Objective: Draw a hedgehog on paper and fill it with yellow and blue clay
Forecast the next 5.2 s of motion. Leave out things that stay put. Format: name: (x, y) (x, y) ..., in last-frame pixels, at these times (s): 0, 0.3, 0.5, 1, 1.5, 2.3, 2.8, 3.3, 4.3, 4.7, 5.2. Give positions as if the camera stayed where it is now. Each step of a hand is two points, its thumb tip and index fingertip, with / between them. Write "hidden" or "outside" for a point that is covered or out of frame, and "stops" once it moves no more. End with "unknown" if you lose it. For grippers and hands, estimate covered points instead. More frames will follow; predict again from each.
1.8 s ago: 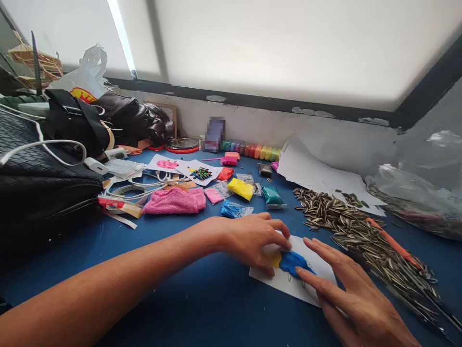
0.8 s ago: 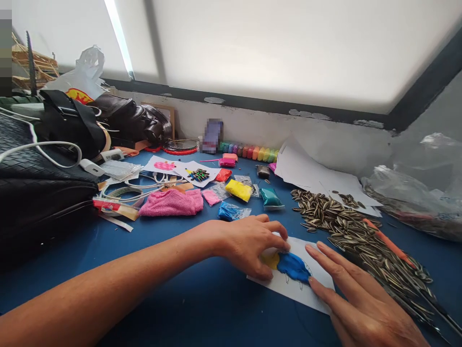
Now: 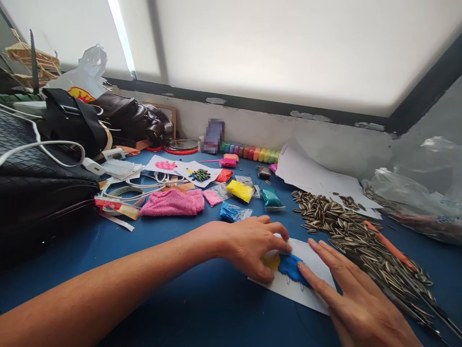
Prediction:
left hand: (272, 279)/(291, 257) (272, 280)/(290, 259) (271, 280)/(289, 260) (271, 280)/(289, 259) (271, 279)/(286, 254) (272, 281)/(286, 248) (272, 282)/(284, 252) (271, 282)/(282, 254) (272, 281)/(280, 257) (270, 281)/(281, 254) (271, 280)/(285, 254)
right hand: (332, 292)/(299, 264) (335, 291)/(303, 268) (333, 290)/(305, 270) (334, 290)/(309, 274) (309, 284)/(294, 256) (294, 255)/(290, 262) (294, 249)/(290, 258) (296, 254)/(290, 262) (318, 224)/(310, 223) (320, 251)/(327, 272) (317, 252)/(297, 250)

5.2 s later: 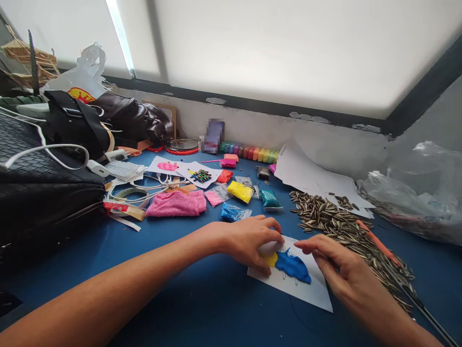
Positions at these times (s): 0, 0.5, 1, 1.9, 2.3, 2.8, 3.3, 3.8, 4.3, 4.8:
right hand: (310, 251)/(292, 249) (316, 265)/(284, 254) (323, 279)/(283, 254) (318, 274)/(288, 262) (325, 283)/(295, 269) (328, 283)/(295, 264) (331, 285)/(287, 261) (325, 285)/(288, 259) (327, 281)/(287, 256) (319, 263)/(294, 250)

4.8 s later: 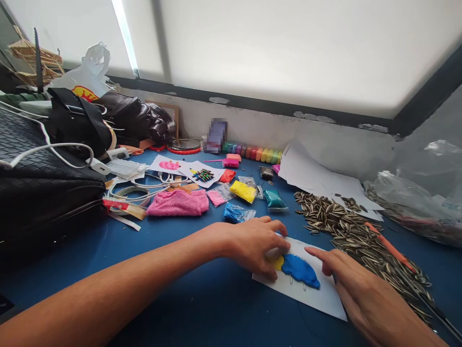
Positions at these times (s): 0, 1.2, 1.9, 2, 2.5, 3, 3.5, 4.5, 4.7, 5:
left hand: (273, 280)/(283, 259) (273, 280)/(281, 261) (273, 279)/(282, 260) (273, 279)/(282, 260) (273, 278)/(282, 260) (274, 279)/(281, 260) (274, 279)/(293, 255) stops
right hand: (329, 268)/(301, 253) (332, 276)/(305, 256) (332, 278)/(302, 261) (335, 281)/(300, 262) (339, 291)/(300, 266) (339, 280)/(308, 263) (350, 295)/(317, 276) (353, 315)/(317, 276) (353, 315)/(313, 280) (353, 316)/(307, 278)

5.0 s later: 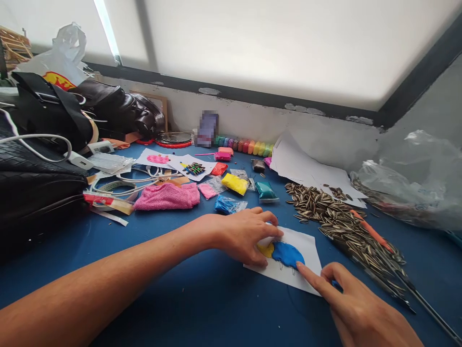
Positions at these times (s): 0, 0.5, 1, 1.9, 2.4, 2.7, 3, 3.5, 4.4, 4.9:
right hand: (338, 294)/(296, 262) (324, 266)/(297, 252) (293, 263)/(293, 271) (300, 261)/(291, 259) (306, 276)/(281, 259) (303, 275)/(277, 260) (308, 275)/(279, 260) (300, 270)/(275, 259) (319, 271)/(289, 266) (313, 270)/(284, 262)

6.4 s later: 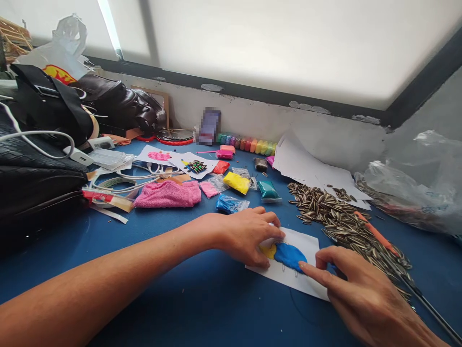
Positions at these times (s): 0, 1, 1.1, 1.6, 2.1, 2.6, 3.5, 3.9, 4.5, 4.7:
right hand: (332, 273)/(300, 268) (300, 267)/(303, 272) (300, 265)/(303, 271) (304, 265)/(309, 274) (307, 266)/(317, 277) (317, 258)/(306, 259) (332, 281)/(299, 267) (334, 280)/(302, 264) (340, 271)/(305, 259) (338, 274)/(304, 263)

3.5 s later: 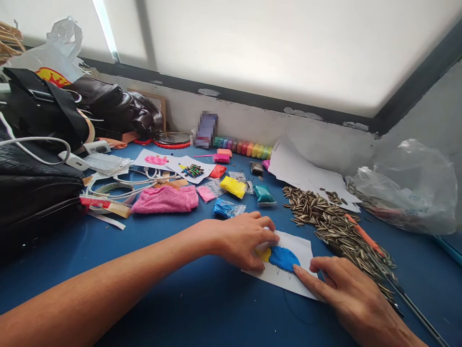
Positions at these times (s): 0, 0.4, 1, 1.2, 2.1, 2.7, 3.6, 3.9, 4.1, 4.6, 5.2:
small piece of blue clay: hidden hidden hidden hidden (328, 275) (313, 247) (295, 242) (293, 243) (293, 243) hidden hidden
left hand: (261, 269)/(275, 249) (263, 270)/(275, 250) (261, 269)/(273, 249) (261, 268)/(274, 250) (260, 269)/(276, 248) (285, 236)/(293, 223) (308, 246)/(294, 242) (299, 248)/(295, 250) (290, 244)/(289, 247) (260, 218)/(267, 222) (257, 220)/(267, 229)
right hand: (322, 282)/(292, 269) (323, 280)/(294, 266) (329, 272)/(297, 261) (327, 275)/(296, 265) (324, 281)/(292, 272) (315, 246)/(307, 238) (295, 250)/(291, 247) (296, 246)/(292, 248) (297, 243)/(298, 252) (288, 253)/(286, 260) (282, 257)/(275, 263)

